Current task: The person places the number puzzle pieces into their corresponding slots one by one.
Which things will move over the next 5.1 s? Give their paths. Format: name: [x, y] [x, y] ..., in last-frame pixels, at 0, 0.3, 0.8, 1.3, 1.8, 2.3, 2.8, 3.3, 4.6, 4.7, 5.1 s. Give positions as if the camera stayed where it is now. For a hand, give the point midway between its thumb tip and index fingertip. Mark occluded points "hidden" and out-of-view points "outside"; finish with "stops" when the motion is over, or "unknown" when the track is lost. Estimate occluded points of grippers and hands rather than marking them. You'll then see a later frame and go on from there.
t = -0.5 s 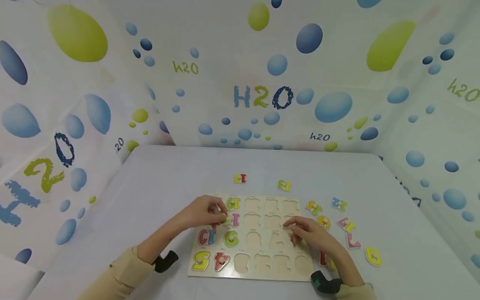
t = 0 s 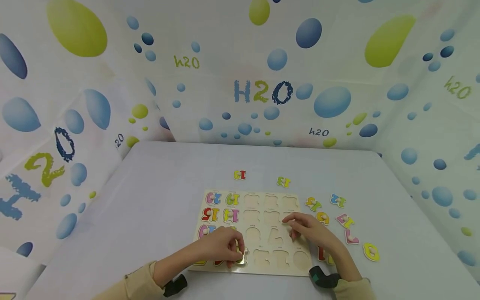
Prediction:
red number 1 puzzle piece: hidden hidden hidden hidden hidden [310, 228] [310, 228] [310, 228] [286, 251] [283, 254] [282, 260]
left hand: [236, 256] [237, 259] [238, 258] [241, 255] [211, 213] [202, 222] unknown
right hand: [280, 222] [280, 223] [280, 223] [280, 222] [280, 223] [306, 213] [336, 211] [305, 223] [279, 251] [278, 253] [274, 258]

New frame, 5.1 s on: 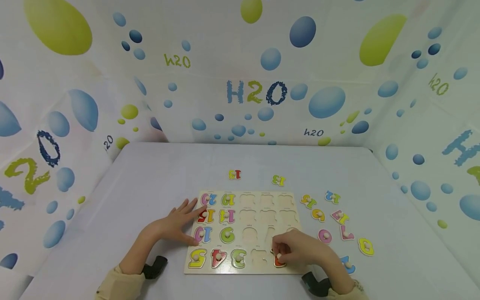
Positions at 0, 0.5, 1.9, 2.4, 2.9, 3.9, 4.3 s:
pink number 0 puzzle piece: [325, 237] [325, 237] [322, 228] [303, 251] [300, 258] stops
right hand: [272, 258] [271, 256] [313, 230] [295, 251] [293, 258] [303, 246] [317, 248]

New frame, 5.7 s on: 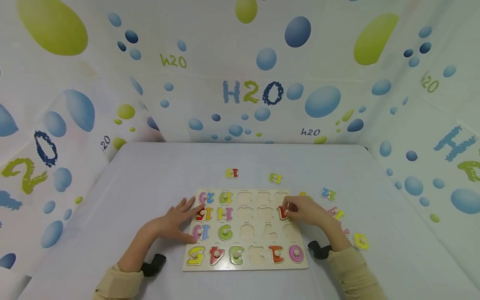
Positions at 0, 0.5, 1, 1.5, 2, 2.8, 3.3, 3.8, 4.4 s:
pink number 7 puzzle piece: [343, 231] [343, 231] [343, 231] [343, 231] [343, 231] [343, 231] [342, 228] [333, 226] [272, 230]
right hand: [280, 213] [278, 214] [279, 213] [279, 213] [282, 207] [338, 217] [331, 230] [323, 226] [266, 231]

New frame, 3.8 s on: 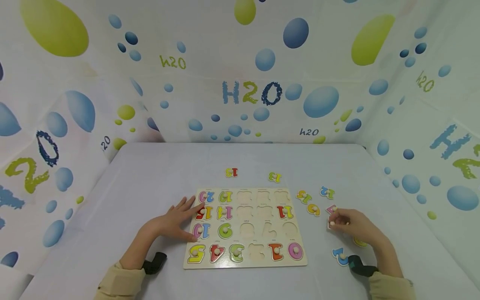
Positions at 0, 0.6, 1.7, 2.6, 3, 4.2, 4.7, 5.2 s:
pink number 7 puzzle piece: [331, 224] [271, 228] stops
blue number 2 puzzle piece: [341, 257] [341, 257] hidden [340, 257] [330, 240] [256, 253] stops
right hand: [322, 224] [265, 229] [270, 224] [330, 255] [322, 242] [248, 253] [247, 254] [268, 237]

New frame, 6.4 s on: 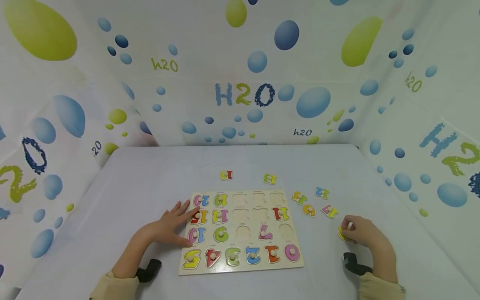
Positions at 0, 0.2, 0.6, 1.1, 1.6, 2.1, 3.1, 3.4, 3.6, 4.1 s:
yellow number 8 puzzle piece: [344, 232] [328, 221] [281, 216] [243, 232] stops
right hand: [337, 233] [319, 223] [274, 217] [237, 231] [235, 234] [235, 234] [247, 225] [282, 203] [310, 199] [302, 211]

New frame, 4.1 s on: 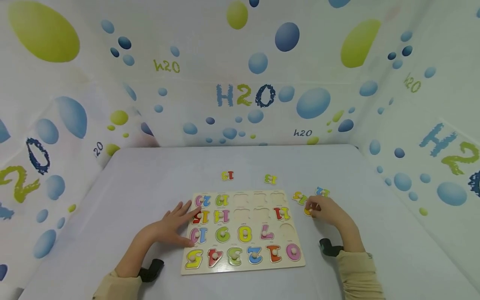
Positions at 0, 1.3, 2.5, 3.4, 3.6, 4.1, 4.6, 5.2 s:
orange number 6 puzzle piece: [310, 210] [286, 228] stops
yellow and pink number 17 puzzle piece: [330, 211] [330, 211] hidden [329, 210] [326, 208] [295, 201] [255, 201] [251, 208]
right hand: [303, 211] [280, 229] [308, 202] [323, 210] [320, 207] [286, 201] [246, 201] [242, 208]

